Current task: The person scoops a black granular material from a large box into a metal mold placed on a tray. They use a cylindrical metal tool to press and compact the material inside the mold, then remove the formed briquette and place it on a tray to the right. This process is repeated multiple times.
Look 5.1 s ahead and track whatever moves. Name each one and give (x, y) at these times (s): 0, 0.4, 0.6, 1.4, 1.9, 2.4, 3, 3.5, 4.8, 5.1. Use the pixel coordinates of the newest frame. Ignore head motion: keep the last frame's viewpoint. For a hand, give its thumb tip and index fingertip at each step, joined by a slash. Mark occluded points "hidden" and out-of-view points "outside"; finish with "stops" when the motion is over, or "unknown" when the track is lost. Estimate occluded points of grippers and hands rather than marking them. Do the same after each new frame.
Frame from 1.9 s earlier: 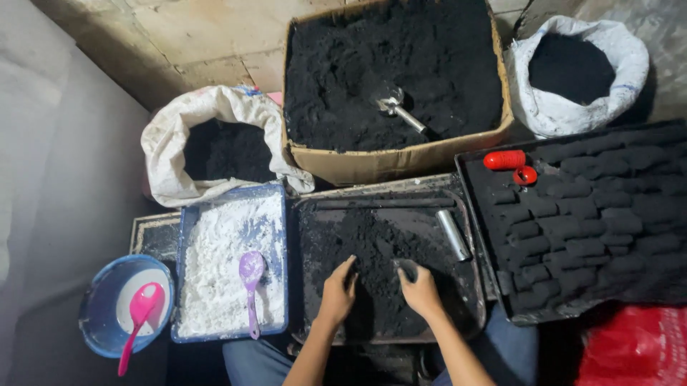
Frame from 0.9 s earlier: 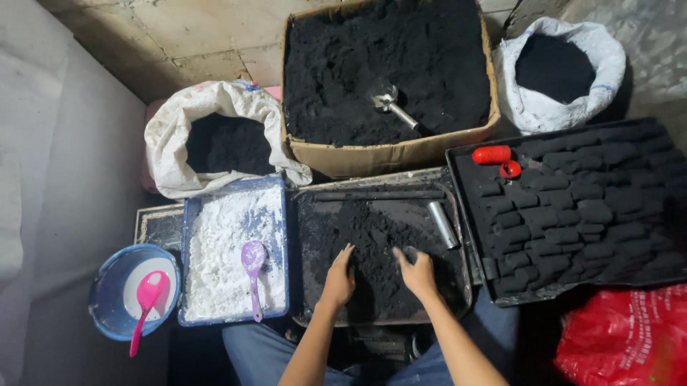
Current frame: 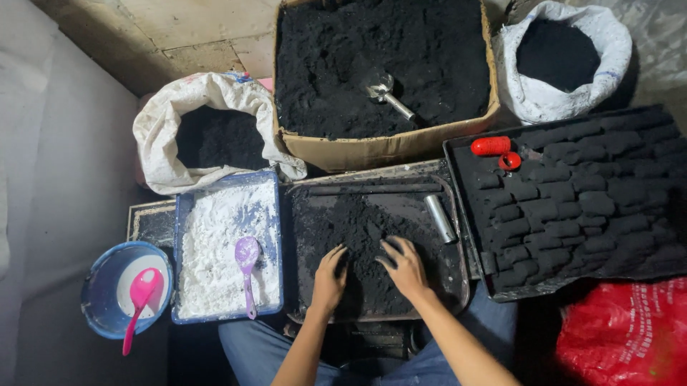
pile of black granular mixture: (365, 244) (364, 245) (365, 243) (364, 234) (355, 220) (373, 238) (360, 240) (364, 235) (372, 244) (371, 240)
left hand: (344, 267)/(345, 247) (343, 261)/(343, 249) (342, 254)/(343, 244) (354, 231)/(342, 212) (364, 232)/(356, 217) (351, 218)/(349, 215) (336, 233)/(335, 228) (349, 234)/(338, 219) (376, 308)/(345, 251) (378, 295)/(351, 244)
right hand: (379, 259)/(381, 243) (389, 245)/(396, 249) (385, 251)/(395, 253) (356, 287)/(382, 222) (358, 251)/(359, 229) (395, 242)/(391, 219) (366, 241)/(382, 217) (361, 282)/(386, 220) (389, 317)/(403, 249) (377, 300)/(391, 241)

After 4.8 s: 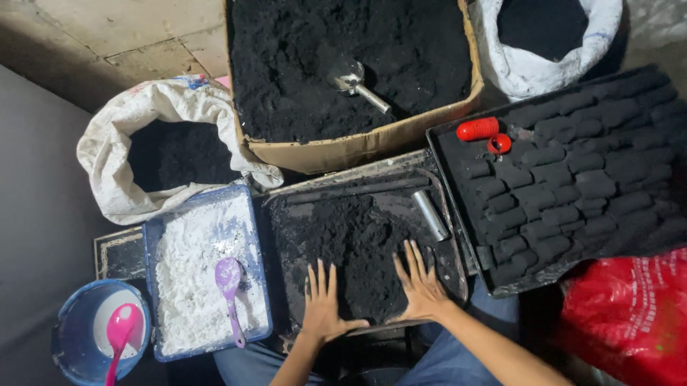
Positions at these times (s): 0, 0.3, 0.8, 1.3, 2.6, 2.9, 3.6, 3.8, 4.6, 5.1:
pile of black granular mixture: (360, 252) (359, 247) (356, 243) (355, 245) (346, 235) (341, 223) (354, 235) (355, 238) (351, 232) (366, 230)
left hand: (371, 323)/(331, 264) (372, 306)/(338, 255) (337, 298)/(337, 248) (365, 315)/(340, 253) (338, 241)/(323, 217) (356, 252)/(340, 227) (338, 234)/(335, 234) (339, 242)/(338, 234) (341, 248)/(317, 234) (323, 272)/(286, 268)
right hand: (387, 326)/(393, 254) (373, 309)/(380, 246) (384, 288)/(377, 232) (383, 314)/(373, 252) (346, 275)/(354, 204) (357, 278)/(345, 227) (371, 241)/(373, 226) (362, 269)/(363, 228) (342, 246)/(347, 214) (380, 253)/(399, 221)

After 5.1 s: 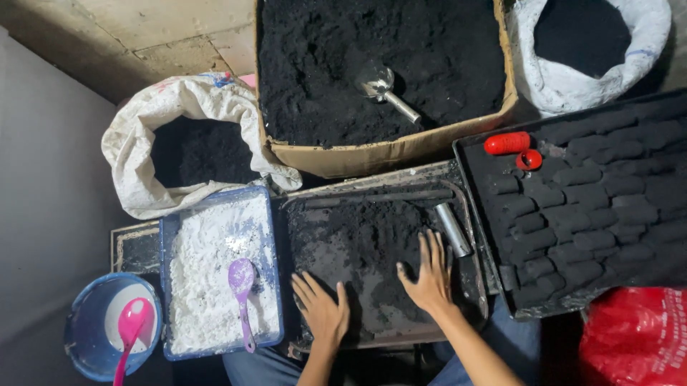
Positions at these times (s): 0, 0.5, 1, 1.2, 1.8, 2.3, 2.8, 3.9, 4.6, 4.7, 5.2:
silver metal tube mold: (453, 229) (449, 225) (346, 296) (312, 317) (318, 304) (453, 242) (453, 235) (452, 239) (401, 310) (395, 313) (363, 304)
pile of black granular mixture: (386, 241) (389, 248) (389, 248) (389, 248) (389, 248) (385, 247) (387, 246) (404, 249) (385, 243) stops
left hand: (339, 282)/(302, 274) (369, 295)/(340, 272) (306, 313)/(295, 290) (298, 319)/(286, 295) (299, 314)/(285, 289) (351, 262)/(331, 236) (323, 247)/(306, 230) (382, 229)/(378, 217) (350, 294)/(352, 270) (367, 312)/(358, 281) (360, 322)/(352, 285)
right hand: (399, 266)/(421, 234) (439, 249)/(456, 226) (336, 304)/(339, 278) (323, 324)/(310, 299) (323, 314)/(315, 289) (439, 253)/(461, 242) (425, 252)/(429, 235) (441, 260)/(461, 236) (386, 318)/(389, 293) (384, 317)/(386, 293) (364, 310)/(362, 283)

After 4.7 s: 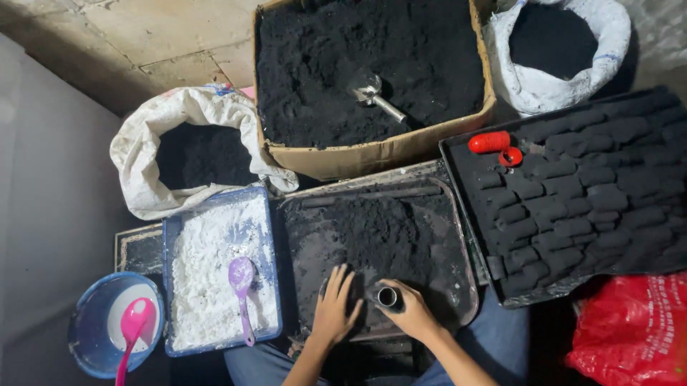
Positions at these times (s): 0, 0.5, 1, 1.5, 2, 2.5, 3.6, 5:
silver metal tube mold: (388, 298) (357, 289) (358, 295) (362, 286) (362, 286) (361, 287) (352, 292) (359, 286)
left hand: (361, 300)/(352, 272) (354, 306)/(346, 272) (360, 295)/(359, 276) (364, 288)/(364, 271) (362, 289)/(362, 271) (363, 289)/(360, 272) (353, 298)/(358, 294) (354, 301)/(360, 272)
right hand: (378, 305)/(379, 282) (358, 299)/(356, 273) (377, 291)/(418, 241) (377, 276)/(389, 239) (396, 264)/(390, 240) (381, 251)/(375, 258) (359, 282)/(350, 276) (381, 253)/(392, 253)

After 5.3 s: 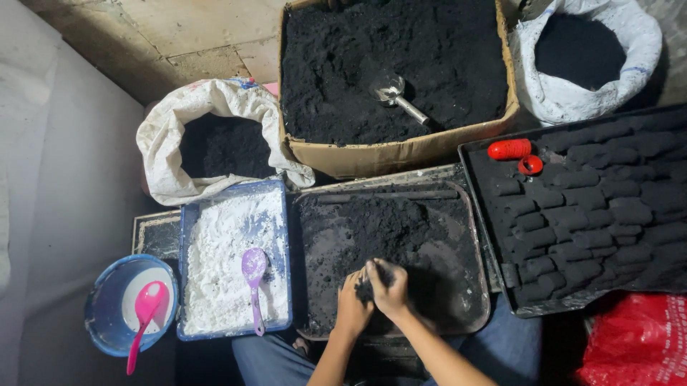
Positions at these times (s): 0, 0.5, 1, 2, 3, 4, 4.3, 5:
left hand: (368, 296)/(371, 268) (371, 291)/(374, 267) (381, 286)/(378, 267) (375, 290)/(368, 270) stops
right hand: (370, 264)/(368, 280) (381, 271)/(379, 258) (367, 295)/(365, 276) (377, 289)/(373, 257) (370, 265)/(361, 262) (404, 266)/(399, 253) (375, 302)/(368, 273) (375, 297)/(372, 287)

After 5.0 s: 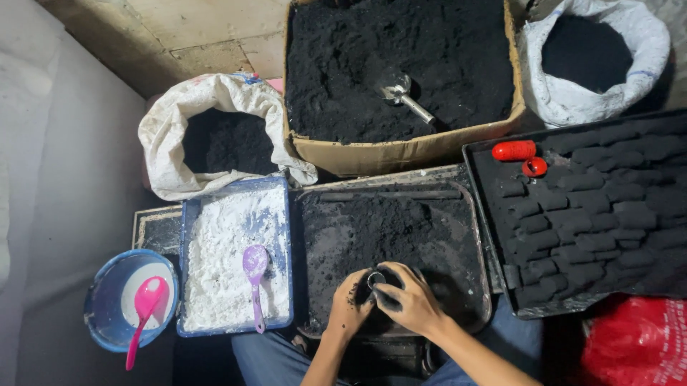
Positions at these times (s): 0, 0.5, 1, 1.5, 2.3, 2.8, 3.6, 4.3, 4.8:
long dark tamping rod: (391, 195) (387, 195) (388, 201) (363, 191) (434, 270) (421, 278) (382, 276) (411, 260) (390, 258)
left hand: (375, 293)/(371, 271) (394, 283)/(382, 266) (386, 277)/(383, 271) (384, 278)/(380, 271) (385, 281)/(381, 271) (382, 285)/(381, 274) (379, 279)/(380, 274) (386, 282)/(382, 274) (388, 282)/(375, 250)
right hand: (378, 297)/(376, 288) (438, 205)/(435, 184) (443, 214)/(439, 192) (354, 169)/(352, 188) (406, 258)/(398, 277) (383, 267)/(402, 294) (348, 267)/(363, 293) (369, 257)/(392, 284) (350, 260)/(379, 282)

